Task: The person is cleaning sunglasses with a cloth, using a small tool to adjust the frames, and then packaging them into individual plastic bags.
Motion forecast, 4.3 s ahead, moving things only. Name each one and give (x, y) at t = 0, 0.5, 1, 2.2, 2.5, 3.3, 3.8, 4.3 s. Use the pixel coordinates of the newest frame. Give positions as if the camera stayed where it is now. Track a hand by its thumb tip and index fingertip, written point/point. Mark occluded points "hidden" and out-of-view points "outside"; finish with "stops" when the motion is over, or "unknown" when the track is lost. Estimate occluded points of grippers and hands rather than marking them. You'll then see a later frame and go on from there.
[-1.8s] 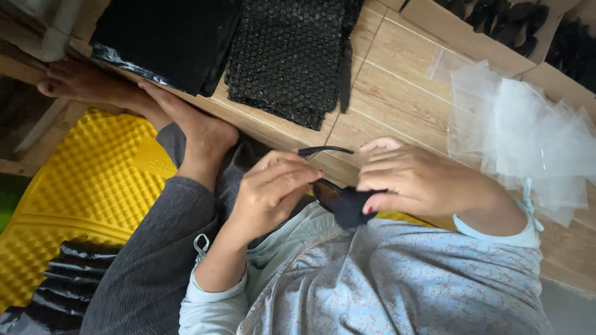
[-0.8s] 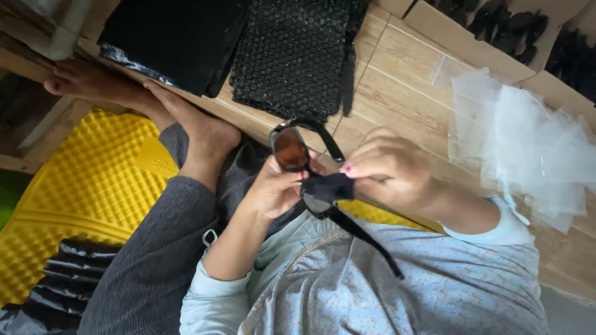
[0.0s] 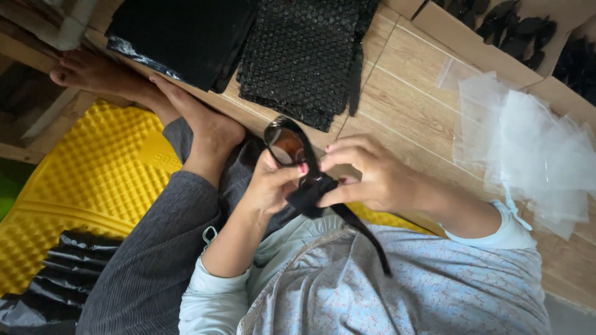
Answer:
black sunglasses with brown lenses: (304, 171) (306, 172) (308, 172) (310, 174) (316, 181) (328, 194) (315, 183) (316, 191)
small black cleaning cloth: (312, 194) (318, 164) (318, 178) (317, 197) (339, 163) (321, 170) (345, 137) (436, 170)
left hand: (309, 167)/(305, 150) (317, 174)/(308, 152) (314, 170)/(309, 154) (311, 177)/(318, 158) (318, 189)/(326, 169) (328, 200)/(336, 183) (319, 188)/(325, 168) (322, 206)/(308, 184)
right hand: (337, 182)/(320, 200) (338, 179)/(322, 180) (329, 188)/(319, 191) (337, 201)/(331, 204) (364, 175)/(343, 160) (349, 203)/(317, 170) (348, 138)/(394, 98) (455, 198)/(459, 161)

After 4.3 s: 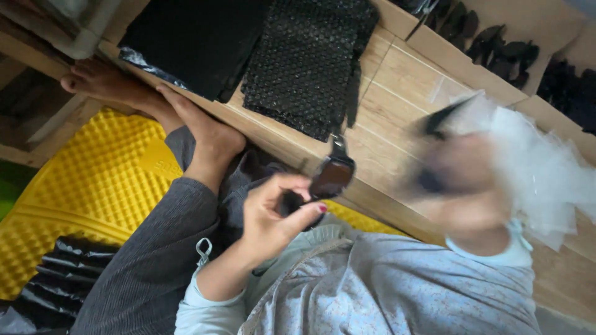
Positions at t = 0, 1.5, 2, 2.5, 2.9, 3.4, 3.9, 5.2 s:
black sunglasses with brown lenses: (317, 193) (321, 185) (326, 179) (349, 179) (339, 149) (323, 141) (334, 147) (352, 176)
small black cleaning cloth: (430, 175) (343, 170) (343, 149) (375, 135) (343, 141) (313, 171) (320, 172) (366, 138)
left hand: (322, 207)/(309, 186) (329, 201)/(321, 199) (327, 189)/(326, 189) (296, 180)/(304, 169) (303, 159)/(313, 173) (303, 167)/(309, 178) (315, 185)/(306, 220) (320, 197)/(314, 214)
right hand: (449, 202)/(452, 166) (337, 232)/(318, 216) (343, 179)/(326, 171) (376, 151)/(368, 156) (336, 178)/(317, 169) (329, 208)/(314, 187) (342, 205)/(317, 184) (380, 163)/(361, 131)

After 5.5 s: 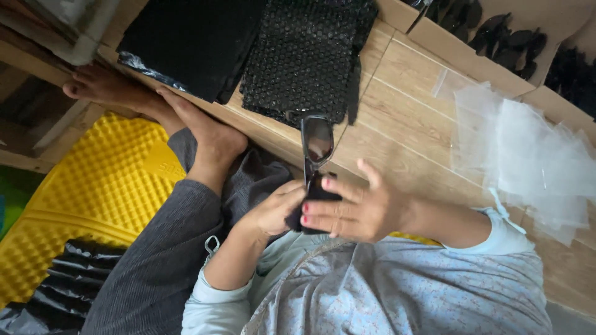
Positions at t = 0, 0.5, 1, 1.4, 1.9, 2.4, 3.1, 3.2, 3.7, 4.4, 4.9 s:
black sunglasses with brown lenses: (317, 167) (302, 171) (302, 177) (322, 180) (341, 192) (329, 198) (328, 209) (329, 208) (294, 167) (320, 151) (324, 160)
small black cleaning cloth: (315, 200) (316, 193) (328, 174) (346, 204) (391, 154) (316, 151) (329, 162) (317, 169) (302, 199) (305, 181) (302, 199)
left hand: (321, 194)/(320, 209) (311, 202)/(323, 197) (320, 187)/(329, 172) (337, 190)/(344, 187) (349, 214)/(337, 234) (329, 221)/(318, 239) (332, 223)/(314, 242) (330, 225)/(311, 241) (299, 210)/(315, 198) (308, 198)/(308, 186) (314, 199)/(312, 190)
right hand: (336, 237)/(303, 222) (338, 246)/(305, 222) (327, 195)/(323, 184) (322, 201)/(336, 190) (404, 164)/(397, 151) (351, 220)/(320, 175) (355, 223)/(331, 189) (344, 225)/(323, 187) (329, 250)/(312, 224) (323, 216)/(310, 203) (317, 221)/(304, 214)

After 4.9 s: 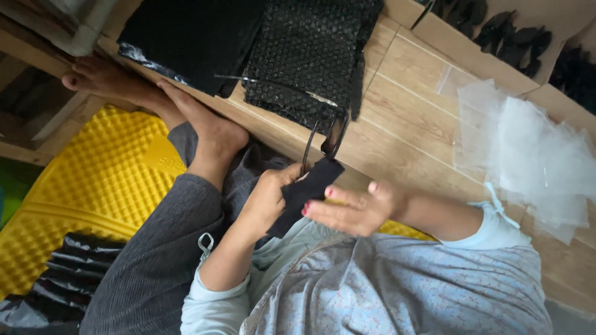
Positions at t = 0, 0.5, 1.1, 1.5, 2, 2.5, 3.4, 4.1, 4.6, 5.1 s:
black sunglasses with brown lenses: (328, 155) (332, 168) (346, 265) (375, 306) (354, 262) (373, 253) (323, 174) (303, 116) (318, 138) (314, 132)
small black cleaning cloth: (305, 194) (353, 145) (386, 275) outside (374, 277) (365, 244) (356, 169) (271, 136) (291, 139) (296, 121)
left hand: (317, 194)/(315, 185) (315, 189)/(305, 208) (342, 283)/(319, 312) outside (343, 285)/(343, 300) (343, 260)/(348, 284) (313, 190)/(300, 220) (295, 148)/(298, 154) (300, 177)/(307, 164) (284, 152)/(269, 165)
right hand: (320, 217)/(307, 209) (355, 186)/(340, 172) (379, 333)/(355, 316) outside (364, 290)/(372, 268) (368, 259)/(395, 247) (370, 250)/(336, 194) (290, 179)/(274, 156) (343, 110)/(306, 122) (311, 144)/(300, 128)

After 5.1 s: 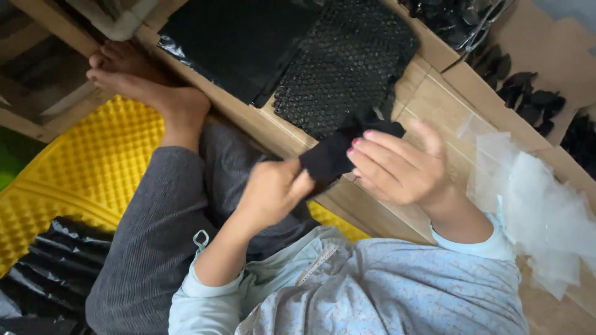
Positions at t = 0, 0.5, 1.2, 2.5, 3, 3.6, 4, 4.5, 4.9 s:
black sunglasses with brown lenses: (349, 160) (334, 160) (339, 164) (362, 180) (341, 175) (352, 187) (372, 229) (425, 274) (427, 313)
small black cleaning cloth: (343, 151) (307, 151) (324, 153) (351, 197) (332, 180) (348, 189) (371, 233) (423, 280) (417, 319)
left hand: (317, 175)/(297, 185) (296, 155)/(280, 161) (317, 164)/(294, 164) (336, 215)/(337, 197) (318, 172)/(312, 168) (343, 212)/(339, 196) (367, 255)/(353, 237) (418, 296)/(400, 278) (408, 312)/(404, 309)
right hand: (354, 175)/(345, 158) (325, 168)/(315, 149) (317, 193)/(309, 180) (354, 198)/(371, 185) (334, 187)/(349, 180) (339, 200)/(363, 186) (360, 233)/(376, 222) (427, 294)/(430, 270) outside/(436, 302)

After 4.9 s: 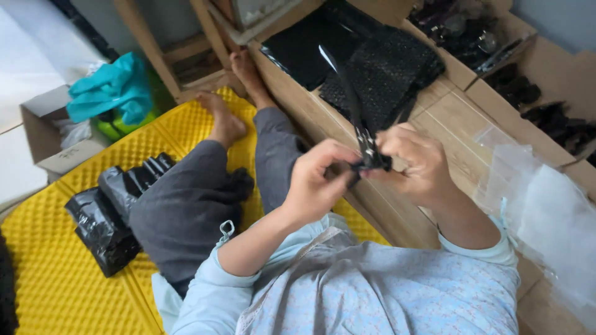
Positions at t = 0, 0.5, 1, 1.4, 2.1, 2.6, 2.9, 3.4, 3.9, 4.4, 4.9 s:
black sunglasses with brown lenses: (372, 163) (411, 199) (415, 173) (411, 150) (357, 112) (296, 94) (268, 65) (271, 72) (271, 78) stops
small black cleaning cloth: (365, 167) (401, 205) (411, 179) (414, 157) (356, 115) (304, 77) (292, 69) (281, 58) (282, 64) (286, 60) (295, 59)
left hand: (362, 169)/(357, 160) (392, 201)/(391, 197) (401, 188)/(392, 181) (405, 169)/(393, 157) (316, 103)/(326, 104) (286, 97)/(285, 96) (241, 80)/(243, 82) (247, 94)/(248, 94) stops
right hand: (359, 170)/(379, 154) (399, 204)/(423, 194) (404, 169)/(414, 165) (405, 141)/(407, 144) (347, 117)/(358, 112) (283, 91)/(286, 97) (305, 68)/(301, 63) (278, 83)/(276, 62) (286, 76)/(275, 71) (289, 70)/(279, 67) (300, 67)/(290, 66)

